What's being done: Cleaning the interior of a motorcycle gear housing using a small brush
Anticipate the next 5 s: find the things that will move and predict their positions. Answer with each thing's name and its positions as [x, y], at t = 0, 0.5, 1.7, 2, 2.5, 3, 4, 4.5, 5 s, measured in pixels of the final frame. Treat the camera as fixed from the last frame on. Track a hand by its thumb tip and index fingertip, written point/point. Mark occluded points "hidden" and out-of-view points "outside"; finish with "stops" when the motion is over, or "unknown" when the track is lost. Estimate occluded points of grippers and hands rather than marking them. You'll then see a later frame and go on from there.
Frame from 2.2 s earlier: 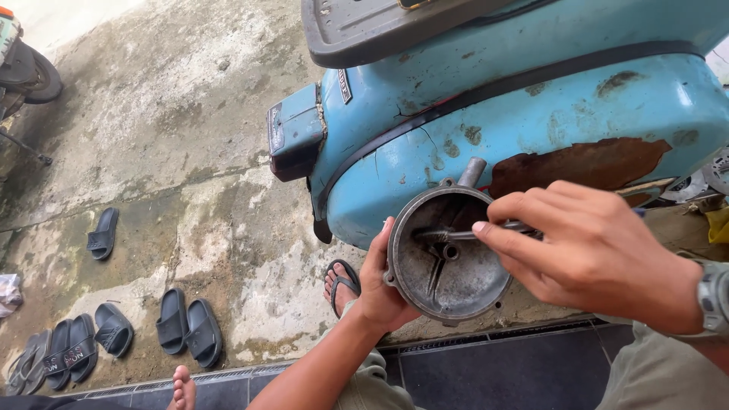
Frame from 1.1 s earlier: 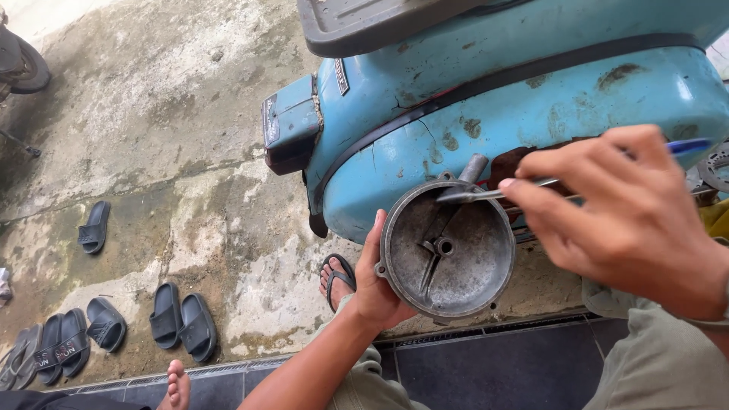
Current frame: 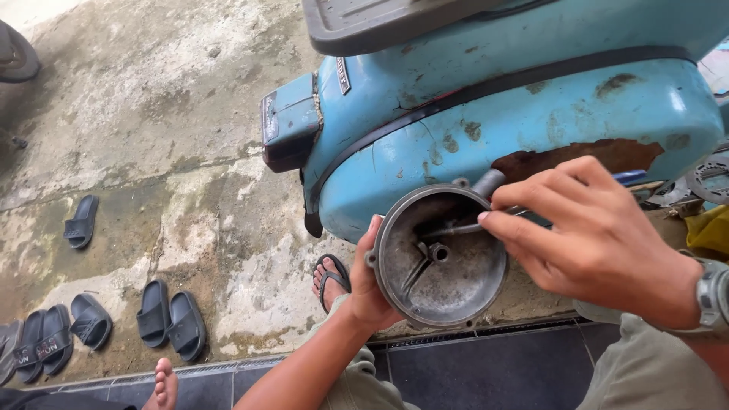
round gray metal gear housing: [440, 255] [444, 258] [455, 262] [456, 265] [460, 266] [466, 268] [472, 266] stops
gray and blue toothbrush: [515, 213] [527, 207] [524, 219] [528, 220] [528, 214] [521, 215] [536, 219] [527, 217] [521, 229]
left hand: [375, 219]/[443, 211] [377, 216]/[441, 210] [390, 213]/[464, 217] [391, 214]/[464, 219] [393, 213]/[465, 224] [405, 212]/[481, 225] [409, 214]/[482, 227] [410, 213]/[486, 225] [413, 212]/[489, 227]
right hand: [497, 236]/[489, 219] [491, 222]/[495, 214] [492, 241]/[491, 226] [492, 244]/[489, 226] [497, 232]/[494, 221] [503, 240]/[486, 223] [510, 234]/[504, 228] [506, 239]/[492, 224] [500, 253]/[489, 237]

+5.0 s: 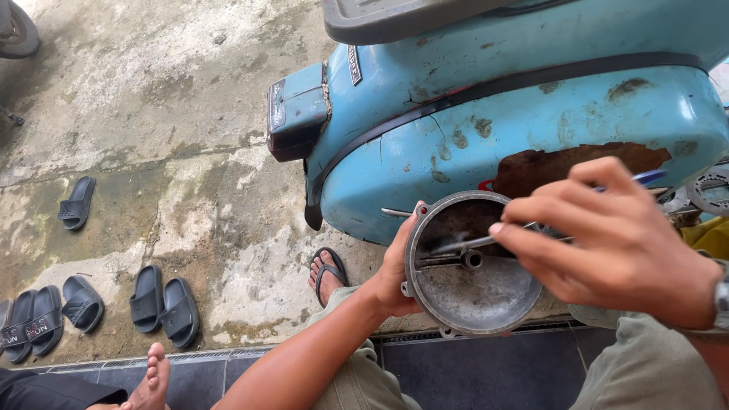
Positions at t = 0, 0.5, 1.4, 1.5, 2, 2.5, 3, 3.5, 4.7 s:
round gray metal gear housing: [475, 262] [480, 270] [486, 280] [485, 278] [483, 279] [459, 254] [441, 233] [435, 231] [434, 227]
gray and blue toothbrush: [529, 225] [544, 210] [541, 217] [533, 223] [532, 230] [513, 236] [460, 255] [443, 277] [479, 269]
left hand: [419, 205]/[493, 224] [423, 208]/[496, 227] [435, 212]/[503, 240] [433, 211]/[501, 242] [432, 210]/[497, 236] [390, 216]/[447, 236] [377, 223]/[445, 173] [369, 230]/[437, 166] [375, 254]/[427, 163]
right hand: [506, 248]/[496, 232] [523, 226]/[511, 217] [523, 233]/[516, 230] [512, 247]/[507, 237] [518, 259]/[506, 246] [539, 243]/[516, 220] [519, 272]/[477, 253] [480, 297]/[459, 273] [500, 287]/[486, 273]

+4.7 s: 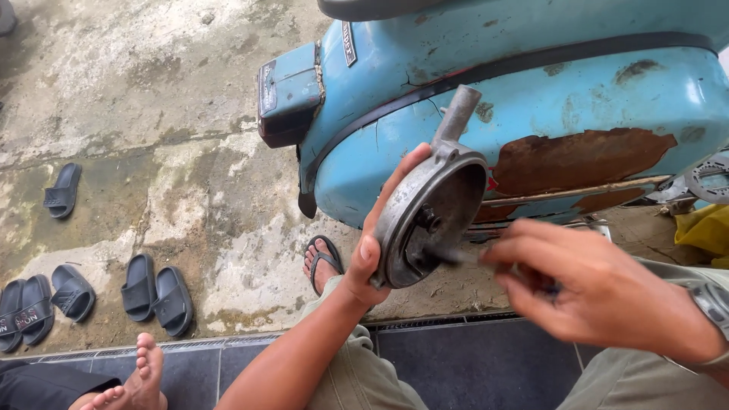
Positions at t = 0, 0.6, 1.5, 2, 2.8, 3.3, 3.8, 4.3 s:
gray and blue toothbrush: [478, 260] [485, 228] [485, 223] [483, 227] [480, 234] [475, 237] [486, 211] [493, 198]
left hand: [371, 246]/[425, 149] [402, 264]/[439, 160] [407, 271]/[433, 163] [407, 264]/[434, 161] [406, 262]/[435, 160] [407, 260]/[433, 159] [400, 258]/[430, 156] [387, 250]/[425, 152]
right hand: [499, 279]/[485, 264] [511, 250]/[499, 226] [513, 242]/[502, 222] [512, 250]/[497, 227] [508, 258]/[494, 231] [501, 263]/[486, 239] [518, 234]/[493, 207] [536, 219]/[511, 189]

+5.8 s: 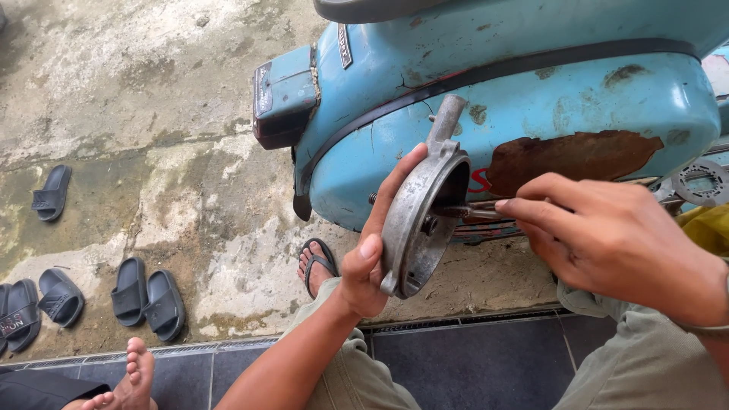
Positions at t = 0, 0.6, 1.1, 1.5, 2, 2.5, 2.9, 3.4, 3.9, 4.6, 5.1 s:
round gray metal gear housing: [425, 220] [427, 219] [425, 222] [424, 225] [433, 229] [462, 247] [482, 230] [423, 216] [461, 217] [461, 222] [467, 225]
gray and blue toothbrush: [490, 213] [493, 209] [499, 208] [498, 209] [511, 208] [609, 198] [621, 192] [564, 176] [541, 197] [529, 222] [540, 202]
left hand: [377, 244]/[424, 149] [373, 233]/[416, 146] [364, 235]/[417, 151] [365, 242]/[418, 152] [389, 256]/[425, 153] [412, 270]/[431, 185] [434, 243]/[457, 159] [360, 238]/[405, 210] [411, 233]/[452, 142] [401, 234]/[454, 147] [416, 238]/[457, 142]
right hand: [527, 226]/[505, 206] [536, 218]/[510, 204] [541, 211]/[516, 202] [538, 214]/[518, 197] [556, 205]/[533, 196] [584, 209]/[561, 196] [642, 195]/[622, 183] [598, 190]/[582, 174] [583, 208]/[560, 193] [569, 222]/[550, 204] [584, 207]/[564, 187]

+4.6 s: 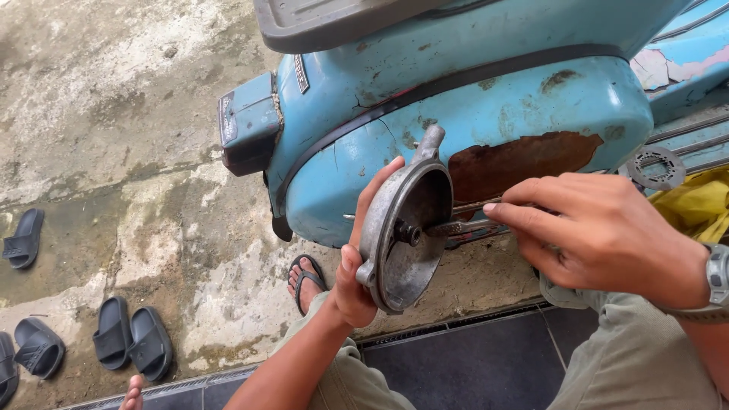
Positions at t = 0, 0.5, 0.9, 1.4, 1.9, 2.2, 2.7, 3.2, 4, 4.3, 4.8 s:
round gray metal gear housing: [407, 233] [412, 236] [424, 237] [410, 237] [404, 237] [420, 225] [427, 219] [424, 222] [410, 223] [405, 222] [400, 224]
gray and blue toothbrush: [481, 224] [486, 205] [501, 202] [486, 223] [476, 228] [489, 224] [488, 218] [484, 220] [469, 200] [463, 212] [459, 210]
left hand: [345, 252]/[398, 162] [359, 255]/[400, 157] [351, 256]/[414, 166] [367, 288]/[360, 265] [326, 244]/[404, 170] [361, 235]/[410, 183] [352, 227]/[408, 154] [346, 226]/[405, 170] [341, 231]/[382, 171] [338, 243]/[368, 197] [330, 243]/[358, 188]
right hand: [517, 221]/[497, 206] [526, 206]/[504, 190] [529, 207]/[517, 192] [514, 220]/[504, 207] [515, 221]/[494, 203] [521, 221]/[504, 203] [524, 223]/[507, 200] [519, 225]/[499, 204] [502, 228]/[483, 198] [490, 242]/[473, 210] [483, 244]/[468, 213]

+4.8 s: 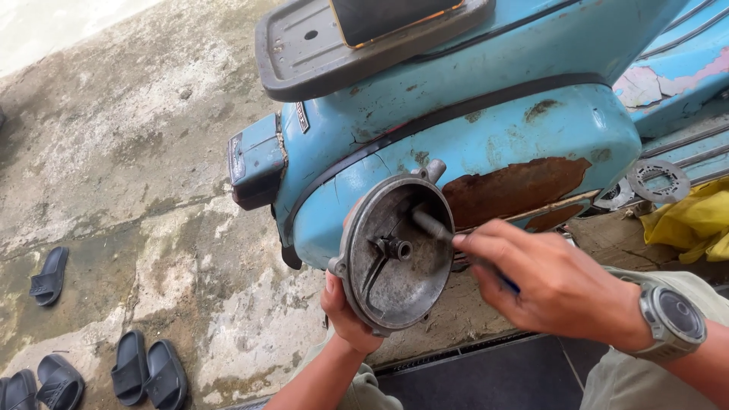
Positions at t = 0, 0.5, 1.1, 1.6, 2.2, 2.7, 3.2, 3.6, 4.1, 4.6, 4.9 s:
round gray metal gear housing: [396, 252] [399, 252] [397, 252] [407, 241] [407, 232] [419, 224] [432, 232] [432, 231] [431, 230] [430, 223] [429, 222]
gray and blue toothbrush: [450, 237] [451, 232] [448, 234] [468, 224] [464, 215] [475, 208] [485, 214] [483, 233] [484, 231] [482, 216] [474, 217]
left hand: [330, 274]/[355, 219] [331, 276]/[358, 231] [326, 275]/[356, 232] [332, 266]/[366, 252] [342, 259]/[374, 229] [349, 239]/[391, 200] [374, 247]/[414, 188] [373, 251]/[403, 170] [379, 251]/[415, 176] [361, 233]/[409, 182] [361, 229]/[410, 182]
right hand: [475, 269]/[457, 240] [471, 269]/[456, 237] [470, 268]/[453, 236] [486, 261]/[470, 225] [489, 250]/[469, 215] [495, 245]/[478, 210] [513, 244]/[489, 214] [512, 256]/[494, 228] [508, 256]/[493, 232] [499, 245]/[484, 221] [494, 247]/[477, 220]

